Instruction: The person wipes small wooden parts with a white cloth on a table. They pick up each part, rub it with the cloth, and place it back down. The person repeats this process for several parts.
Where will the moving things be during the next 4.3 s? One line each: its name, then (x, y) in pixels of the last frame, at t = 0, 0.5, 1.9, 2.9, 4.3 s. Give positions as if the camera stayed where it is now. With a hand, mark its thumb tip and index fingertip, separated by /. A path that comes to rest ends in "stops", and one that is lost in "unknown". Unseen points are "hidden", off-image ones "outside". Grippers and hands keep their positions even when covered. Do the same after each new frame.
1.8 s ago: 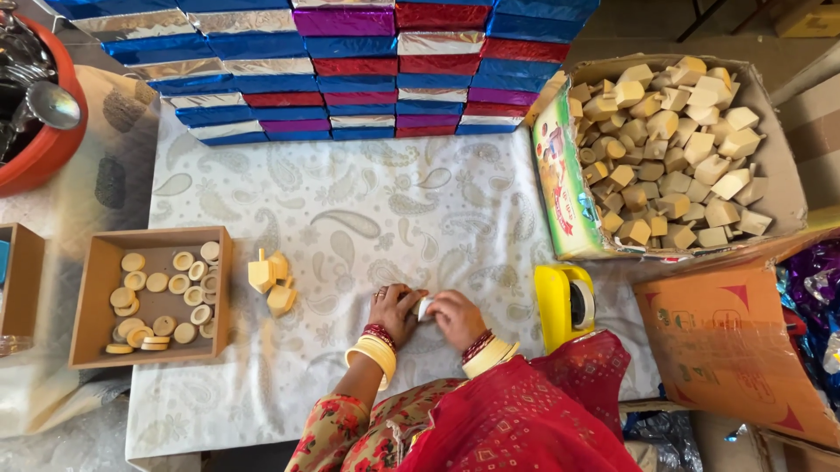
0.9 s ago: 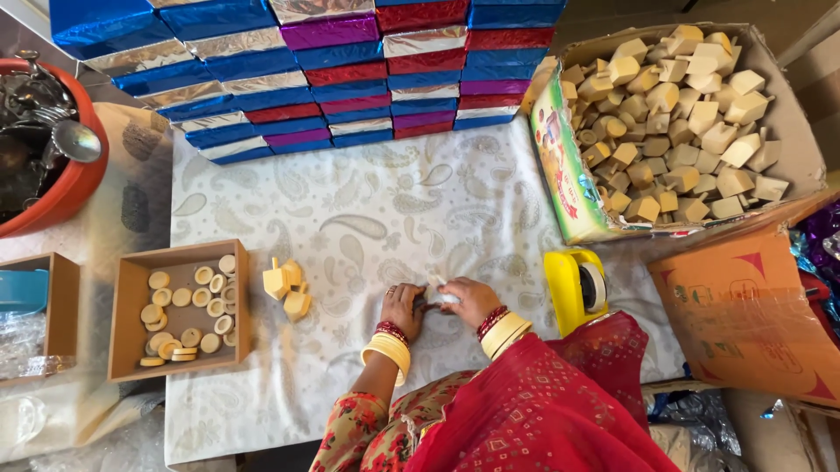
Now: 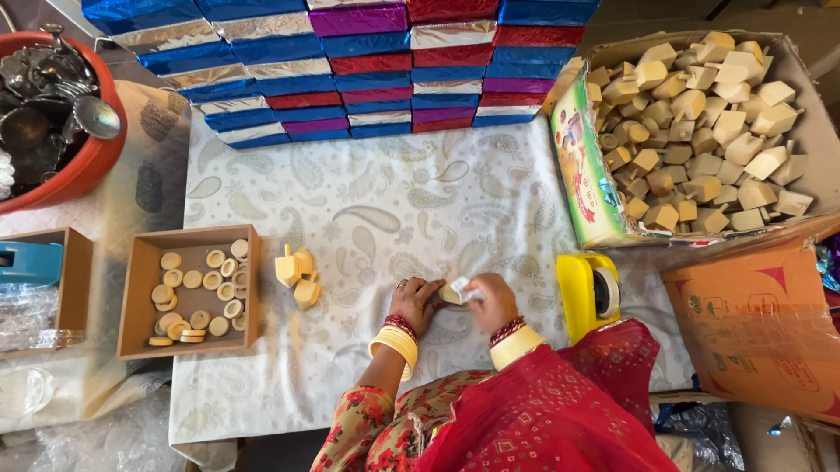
white cloth: (463, 288) (447, 303) (459, 291) (448, 289) (442, 292)
wooden spinning top: (449, 295) (435, 301) (441, 292) (435, 297) (427, 290)
left hand: (440, 302)/(442, 282) (436, 310)/(439, 283) (438, 306)/(437, 280) (445, 311)/(437, 281) (438, 301)/(425, 278)
right hand: (465, 301)/(467, 290) (453, 310)/(451, 303) (453, 310)/(457, 282) (452, 301)/(450, 293) (449, 298)/(440, 280)

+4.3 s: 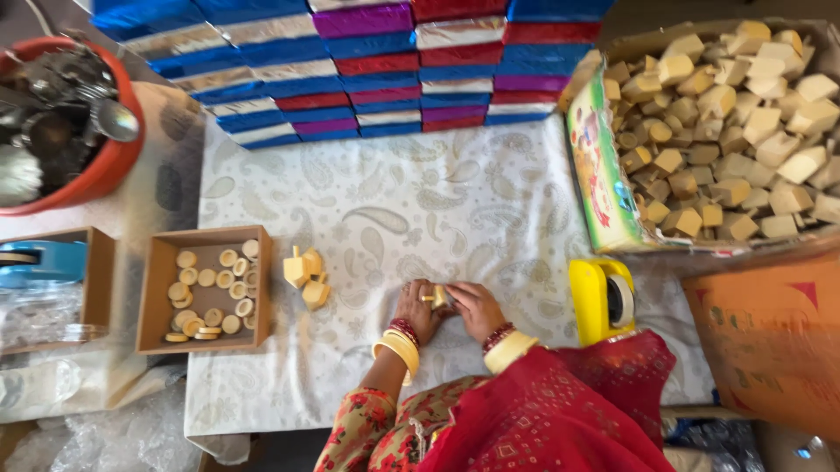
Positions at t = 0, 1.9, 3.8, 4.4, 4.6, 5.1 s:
white cloth: (450, 298) (674, 198) hidden hidden (674, 149) (556, 208)
wooden spinning top: (436, 295) hidden hidden (291, 253) stops
wooden spinning top: hidden hidden hidden (632, 126) (639, 130) (490, 233)
left hand: (447, 307)/(434, 283) (527, 288)/(506, 278) (412, 272)/(393, 266) (412, 258)/(391, 252) stops
right hand: (458, 304)/(448, 286) (695, 193)/(696, 177) (652, 99)/(679, 59) (636, 144)/(652, 119) (636, 156)/(645, 122) (537, 225)/(531, 194)

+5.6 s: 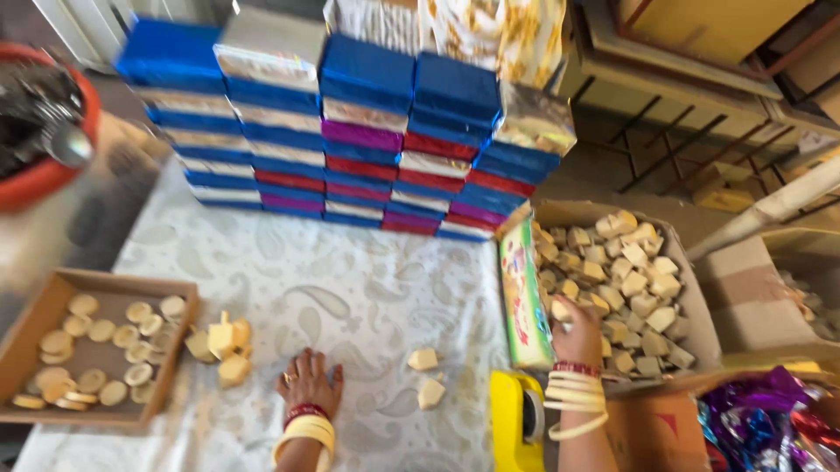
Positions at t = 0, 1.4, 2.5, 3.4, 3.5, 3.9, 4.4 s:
wooden spinning top: (560, 311) (364, 399) (369, 384) (353, 387) (353, 390) (362, 384) (356, 394)
left hand: (336, 368)/(318, 354) (365, 422)/(361, 372) (363, 400)/(360, 369) (358, 408)/(354, 371) (359, 409)/(350, 369) (362, 403)/(355, 372) (357, 412)/(353, 378)
right hand: (557, 325)/(562, 297) (375, 412)/(366, 399) (403, 386)/(390, 375) (377, 394)/(360, 383) (375, 394)/(359, 381) (388, 388)/(380, 385) (375, 398)/(360, 391)

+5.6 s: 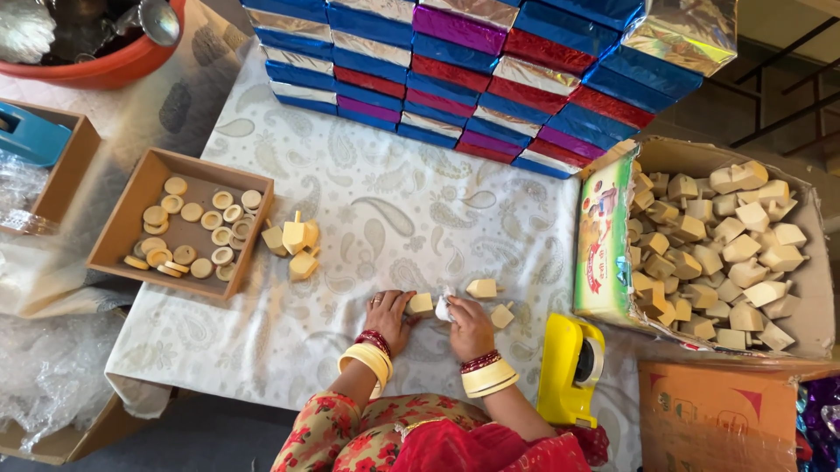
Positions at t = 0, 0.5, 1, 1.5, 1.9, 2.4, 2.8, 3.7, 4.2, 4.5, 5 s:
white cloth: (444, 307) (422, 300) (426, 304) (441, 305) (411, 297) (414, 292) (416, 300) (416, 307) (436, 313) (415, 310) (405, 309)
right hand: (455, 319)/(448, 309) (431, 312)/(429, 304) (440, 313)/(429, 296) (432, 310)/(434, 303) (417, 308)/(412, 288) (422, 295)/(420, 280) (417, 303)/(417, 287) (438, 317)/(421, 300) (441, 325)/(436, 310) (433, 320)/(414, 309) (423, 318)/(405, 289)

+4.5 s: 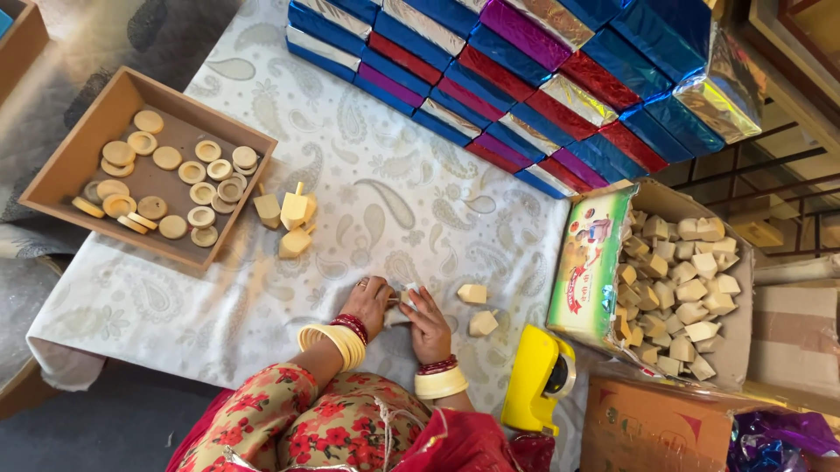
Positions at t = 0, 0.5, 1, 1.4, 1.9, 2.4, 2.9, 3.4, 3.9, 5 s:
white cloth: (402, 304) (393, 301) (420, 306) (394, 297) (419, 289) (405, 284) (401, 289) (412, 296) (407, 303) (421, 310)
left hand: (384, 303)/(391, 293) (385, 306)/(390, 291) (391, 303)/(395, 291) (385, 306)/(392, 284) (404, 310)/(393, 282) (398, 309)/(393, 280) (397, 315)/(393, 285) stops
right hand: (417, 317)/(401, 303) (410, 314)/(398, 282) (422, 318)/(413, 291) (404, 306)/(393, 275) (414, 296)/(417, 274) (428, 280)/(420, 260) (408, 301)/(416, 277) (418, 299)/(419, 289) (415, 310)/(414, 300) (432, 311)/(423, 298)

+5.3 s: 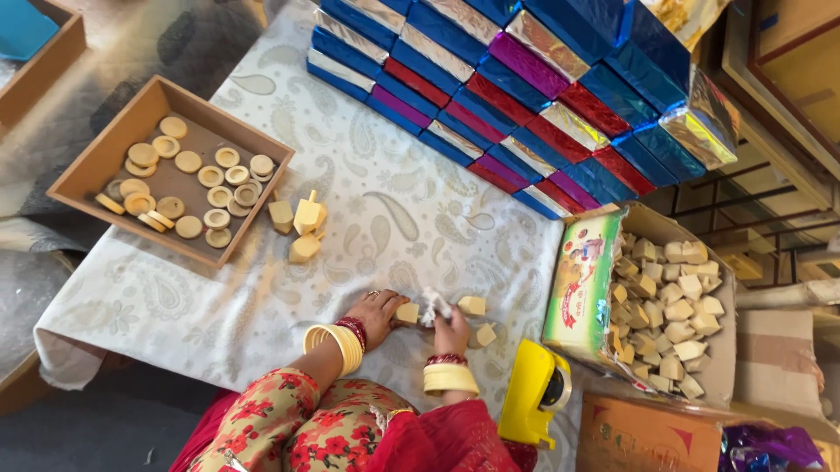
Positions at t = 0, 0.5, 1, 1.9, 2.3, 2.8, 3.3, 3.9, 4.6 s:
white cloth: (434, 307) (411, 302) (418, 312) (415, 316) (407, 317) (406, 301) (419, 299) (432, 307) (426, 312)
wooden spinning top: (407, 312) (402, 309) (405, 308) (402, 311) (400, 310) (398, 308) (408, 303) (354, 268) (266, 240)
left hand: (397, 322)/(405, 297) (389, 318)/(402, 295) (397, 321)/(399, 290) (393, 326)/(398, 299) (389, 322)/(396, 295) (390, 316)/(397, 300) (396, 316)/(403, 297) (355, 281)/(347, 257) (278, 254)/(247, 247)
right hand: (432, 315)/(430, 309) (423, 324)/(413, 294) (430, 324)/(422, 303) (429, 318)/(429, 293) (427, 334)/(408, 312) (418, 326)/(414, 295) (429, 321)/(430, 299) (435, 319)/(441, 304) (430, 327)/(438, 314)

